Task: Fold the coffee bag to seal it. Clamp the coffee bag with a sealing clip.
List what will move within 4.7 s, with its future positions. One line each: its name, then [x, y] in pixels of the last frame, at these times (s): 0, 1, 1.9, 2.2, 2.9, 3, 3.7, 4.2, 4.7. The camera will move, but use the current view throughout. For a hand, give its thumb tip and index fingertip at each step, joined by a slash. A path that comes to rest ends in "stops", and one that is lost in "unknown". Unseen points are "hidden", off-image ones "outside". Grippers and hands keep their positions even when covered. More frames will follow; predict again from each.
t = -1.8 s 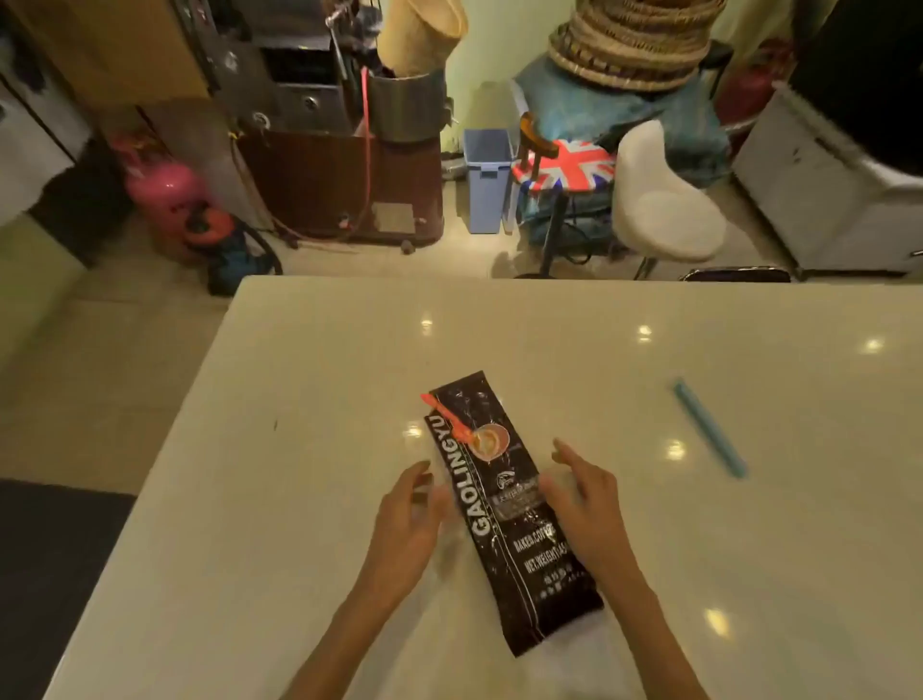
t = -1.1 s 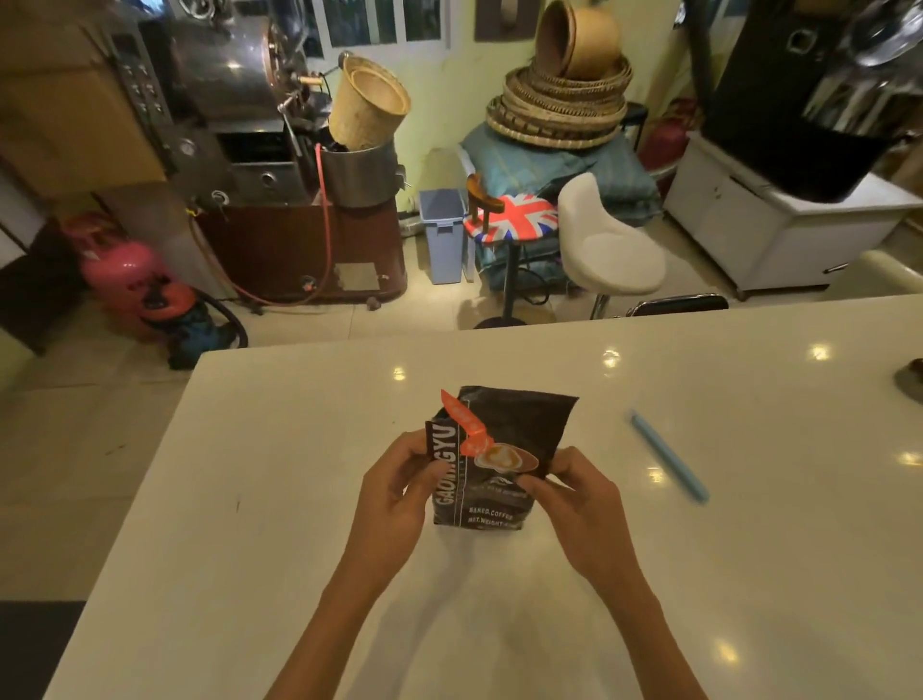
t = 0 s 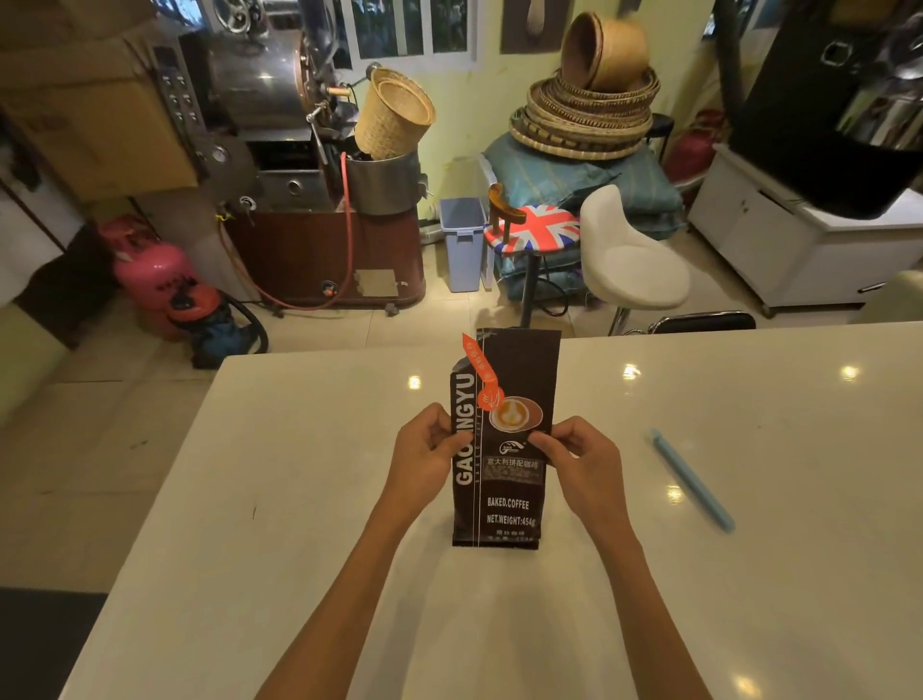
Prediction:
dark brown coffee bag: [503, 445] [519, 479] [542, 530] [556, 518] [550, 515] [546, 514] [541, 504] stops
light blue sealing clip: [692, 481] [692, 481] [692, 481] [692, 481] [573, 474] [572, 475] [666, 444] [564, 455] [542, 446]
left hand: [464, 434]/[451, 439] [477, 432]/[486, 416] [500, 456]/[513, 465] [512, 449]/[516, 438] [517, 454]/[532, 473] [513, 455]/[527, 474] [521, 462]/[525, 444] [530, 467]/[492, 420] [529, 460]/[486, 411]
right hand: [535, 433]/[545, 443] [552, 430]/[545, 414] [593, 458]/[554, 494] [694, 475]/[710, 469] [598, 482]/[588, 471] [598, 481]/[587, 472] [703, 478]/[699, 464] [595, 467]/[600, 447] [571, 451]/[585, 428]

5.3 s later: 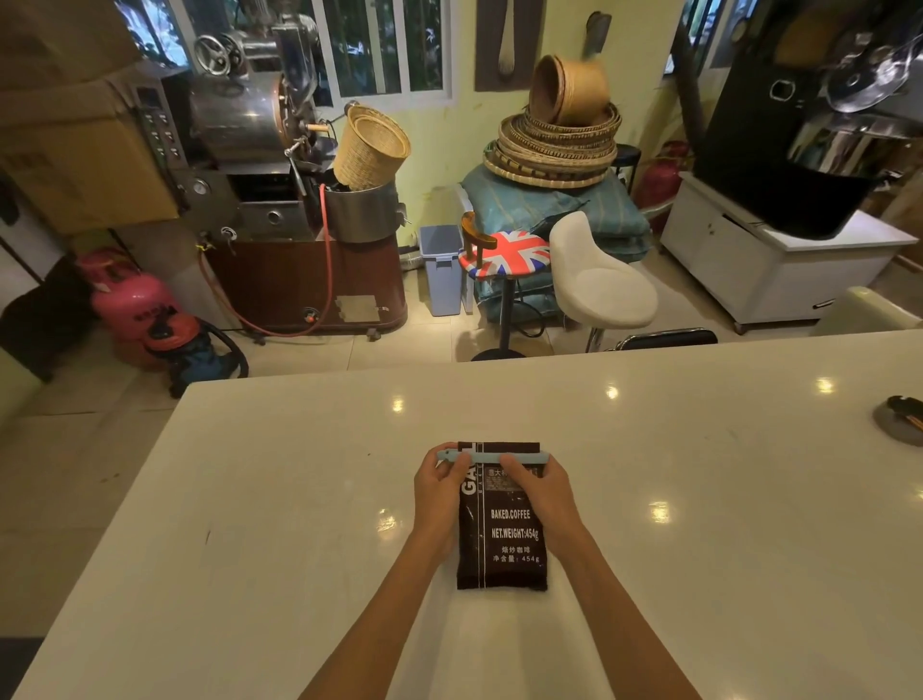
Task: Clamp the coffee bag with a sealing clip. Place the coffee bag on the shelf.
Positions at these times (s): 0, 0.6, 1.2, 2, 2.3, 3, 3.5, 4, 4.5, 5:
dark brown coffee bag: [502, 517] [496, 510] [497, 510] [485, 452] [480, 454] [452, 483] [454, 492] outside hidden hidden
light blue sealing clip: [495, 458] [488, 451] [490, 453] [473, 393] [468, 393] [442, 424] [453, 427] outside hidden hidden
left hand: [465, 455]/[463, 450] [464, 447]/[465, 442] [463, 447]/[463, 442] [446, 413]/[451, 414] [440, 434]/[450, 439] [418, 464]/[429, 468] [415, 458]/[428, 469] outside unknown
right hand: [503, 458]/[512, 457] [495, 451]/[508, 452] [496, 453]/[507, 455] [531, 412]/[510, 434] [499, 420]/[494, 434] [463, 467]/[467, 466] [456, 481]/[462, 475] outside unknown

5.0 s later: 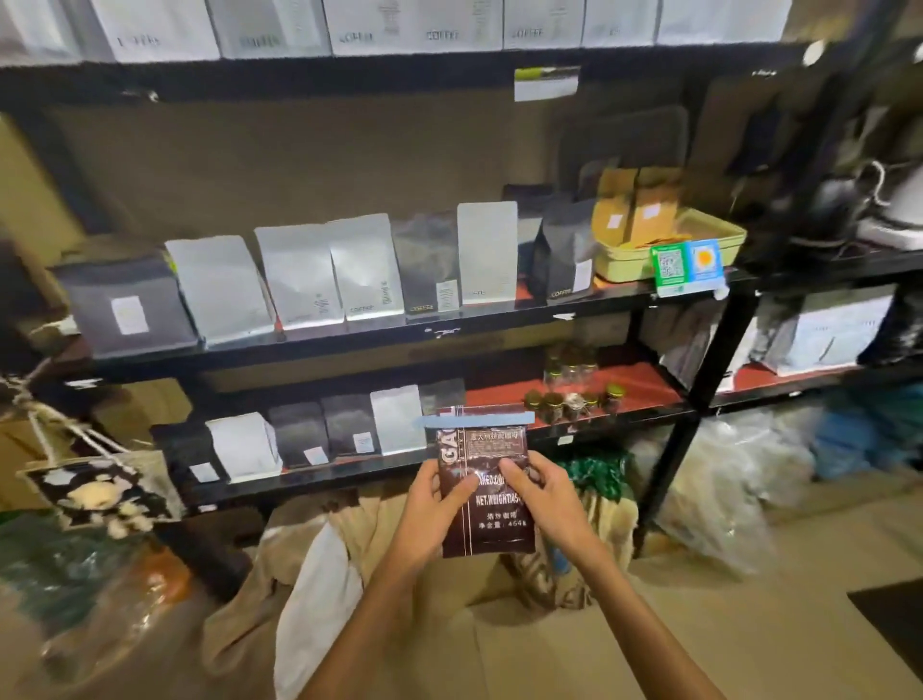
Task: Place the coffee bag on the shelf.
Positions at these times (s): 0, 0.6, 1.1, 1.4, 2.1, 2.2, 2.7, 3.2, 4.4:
dark brown coffee bag: [485, 483] [509, 419] [503, 412] [497, 417] [498, 414] [498, 414] [495, 414] [487, 421] [487, 421]
light blue sealing clip: [477, 420] [493, 378] [494, 385] [489, 391] [487, 387] stops
left hand: [474, 480]/[463, 463] [500, 395]/[480, 376] [456, 391]/[450, 372] [452, 400]/[448, 384] [453, 401]/[457, 394] [453, 401]/[458, 393] [454, 400]/[460, 392] [455, 394]/[461, 382] [475, 391]/[471, 383]
right hand: [502, 464]/[496, 458] [501, 360]/[493, 349] [509, 377]/[497, 367] [500, 385]/[491, 377] [499, 386]/[488, 377] [499, 386]/[489, 378] [486, 390]/[483, 366] [473, 395]/[472, 366] [495, 405]/[500, 367]

